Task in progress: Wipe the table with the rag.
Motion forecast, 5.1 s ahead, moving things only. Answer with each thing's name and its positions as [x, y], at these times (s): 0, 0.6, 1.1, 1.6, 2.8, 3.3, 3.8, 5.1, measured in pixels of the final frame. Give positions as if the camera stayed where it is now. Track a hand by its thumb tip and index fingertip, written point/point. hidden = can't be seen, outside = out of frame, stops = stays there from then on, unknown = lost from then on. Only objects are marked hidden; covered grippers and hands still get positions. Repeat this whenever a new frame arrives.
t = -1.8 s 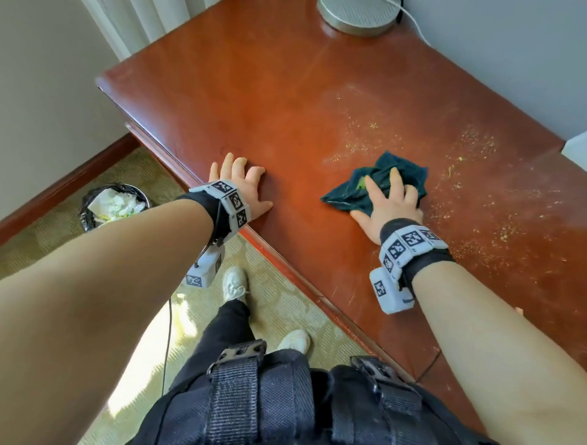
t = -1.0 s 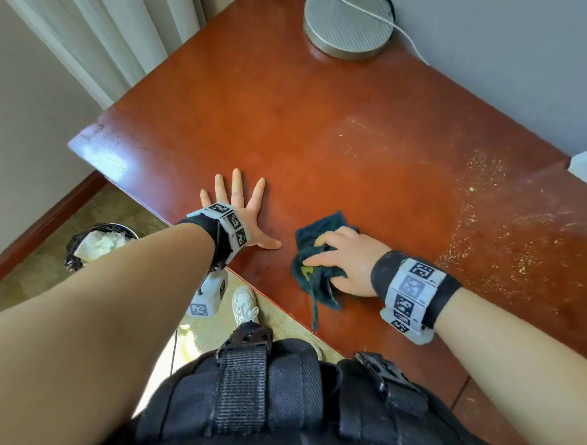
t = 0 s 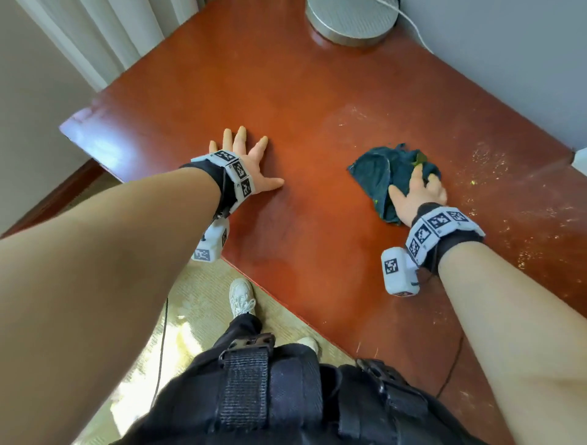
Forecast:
dark green rag: [390, 177] [306, 216] [373, 104] [326, 229] [384, 316] [408, 274] [389, 382] [448, 369]
left hand: [285, 182]/[264, 136] [283, 204]/[266, 132] [282, 206]/[267, 131] [274, 202]/[268, 130] [328, 305]/[311, 268] [329, 303]/[312, 267] [331, 304]/[313, 268] [384, 327]/[346, 294]
right hand: [390, 188]/[416, 167] [325, 210]/[292, 199] [371, 115]/[389, 91] [346, 209]/[311, 205] [413, 328]/[389, 298] [424, 298]/[416, 266] [416, 383]/[385, 362] [483, 384]/[460, 350]

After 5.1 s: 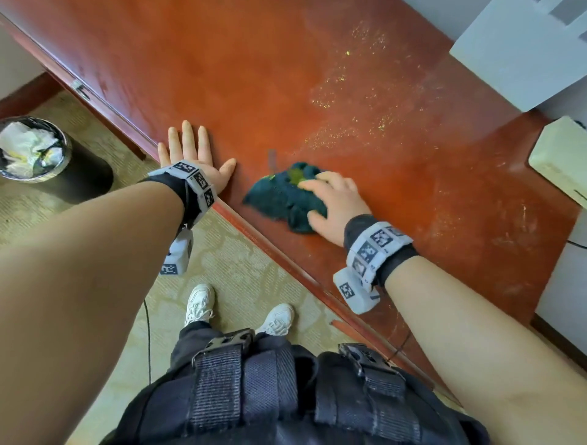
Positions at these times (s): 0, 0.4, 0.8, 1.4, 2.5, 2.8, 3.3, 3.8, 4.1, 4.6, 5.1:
dark green rag: [286, 196] [315, 158] [253, 214] [294, 172] [410, 123] [317, 153] [358, 84] [345, 158] [315, 150] [306, 258] [327, 295]
left hand: [234, 159]/[201, 127] [233, 159]/[201, 126] [231, 158]/[201, 127] [232, 159]/[202, 126] [272, 184]/[234, 126] [271, 185]/[235, 125] [269, 194]/[236, 126] [265, 203]/[235, 124] [253, 170]/[237, 127] [256, 168]/[241, 129] [287, 232]/[279, 192]
right hand: [314, 208]/[300, 181] [338, 160]/[336, 137] [284, 218]/[256, 202] [292, 180]/[305, 142] [408, 132]/[433, 115] [341, 155]/[313, 139] [360, 98]/[366, 74] [357, 131]/[325, 127] [326, 141]/[304, 110] [337, 252]/[291, 232] [348, 304]/[329, 277]

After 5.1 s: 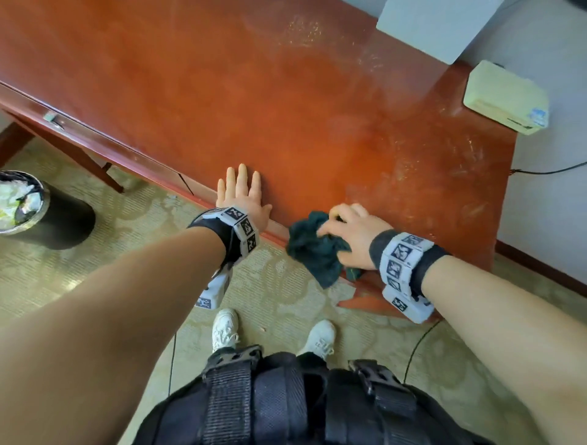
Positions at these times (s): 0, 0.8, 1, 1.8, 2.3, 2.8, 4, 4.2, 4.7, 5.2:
dark green rag: [317, 246] [390, 289] [433, 270] [399, 246] [490, 248] [466, 218] [466, 224] [455, 213] [387, 180] [482, 178]
left hand: [270, 201]/[256, 169] [311, 212]/[293, 187] [339, 223]/[315, 196] [367, 235]/[351, 204] [384, 241]/[368, 208] [382, 241]/[368, 207] [383, 240]/[368, 207] [385, 241]/[371, 204] [396, 244]/[365, 189] [395, 244]/[367, 186]
right hand: [338, 248]/[316, 231] [415, 287]/[393, 281] [434, 246]/[417, 246] [428, 254]/[411, 244] [501, 237]/[487, 237] [475, 240]/[469, 219] [497, 211]/[492, 195] [441, 241]/[442, 207] [397, 197]/[383, 176] [480, 179]/[487, 161]

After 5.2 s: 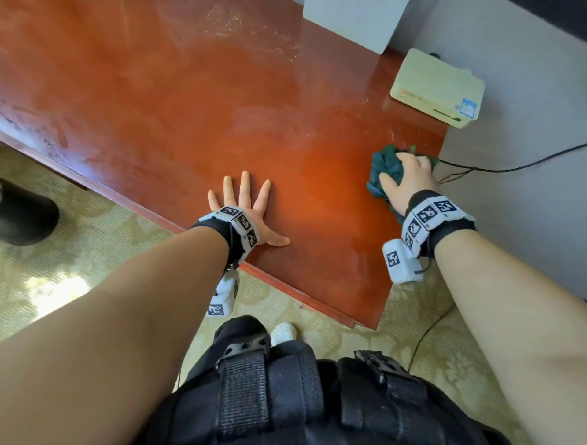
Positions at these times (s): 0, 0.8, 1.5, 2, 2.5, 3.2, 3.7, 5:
dark green rag: [390, 172] [362, 114] [386, 121] [398, 129] [383, 167] [304, 213] [315, 126] [333, 76]
left hand: [291, 243]/[268, 181] [285, 165]/[279, 121] [317, 161]/[304, 112] [319, 160]/[305, 111] [293, 170]/[290, 128] [190, 191]/[196, 145] [153, 84]/[160, 46] [215, 103]/[240, 65]
right hand: [385, 173]/[397, 155] [357, 137]/[354, 118] [389, 135]/[392, 121] [385, 144]/[394, 129] [366, 182]/[380, 162] [284, 225]/[298, 206] [299, 128]/[319, 117] [337, 73]/[342, 71]

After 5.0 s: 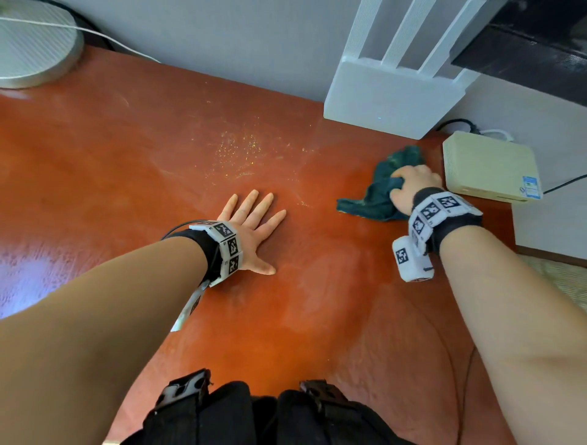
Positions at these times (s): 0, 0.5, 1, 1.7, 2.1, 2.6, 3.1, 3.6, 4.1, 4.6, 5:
dark green rag: [385, 186] [313, 183] [282, 189] [240, 94] [242, 144] [230, 132] [206, 160] [198, 102] [198, 169] [211, 122] [151, 230]
left hand: [275, 271]/[284, 209] [274, 272]/[284, 211] [186, 219]/[136, 160] [188, 219]/[138, 159] [187, 219]/[138, 159] [183, 223]/[138, 158] [175, 231]/[139, 159] [176, 231]/[139, 159] [176, 231]/[139, 159] [177, 230]/[141, 158] [124, 213]/[84, 161]
right hand: [395, 188]/[391, 176] [326, 180]/[312, 162] [279, 213]/[280, 168] [242, 98]/[246, 79] [241, 137]/[259, 105] [239, 143]/[241, 125] [223, 155]/[202, 147] [199, 96]/[198, 82] [206, 162]/[187, 155] [220, 112]/[216, 95] [170, 237]/[136, 230]

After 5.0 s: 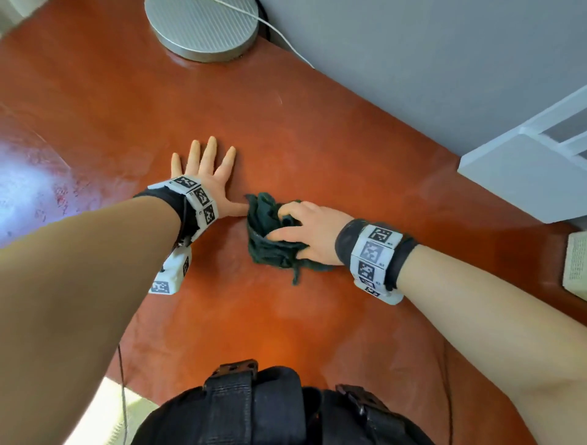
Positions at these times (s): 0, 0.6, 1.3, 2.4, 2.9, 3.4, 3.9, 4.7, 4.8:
dark green rag: [278, 234] [316, 94] [329, 78] [280, 80] [225, 90] [270, 93] [140, 155] [14, 225] [64, 163]
left hand: [253, 208]/[233, 147] [254, 207]/[233, 146] [253, 214]/[232, 145] [183, 153]/[165, 87] [177, 159]/[167, 88] [174, 161]/[166, 88] [62, 232]/[23, 159] outside outside
right hand: [293, 247]/[263, 229] [317, 92]/[326, 76] [336, 75]/[343, 63] [274, 100]/[284, 69] [239, 106]/[222, 82] [263, 127]/[276, 102] [152, 161]/[161, 118] [22, 200]/[27, 188] [61, 151]/[74, 137]

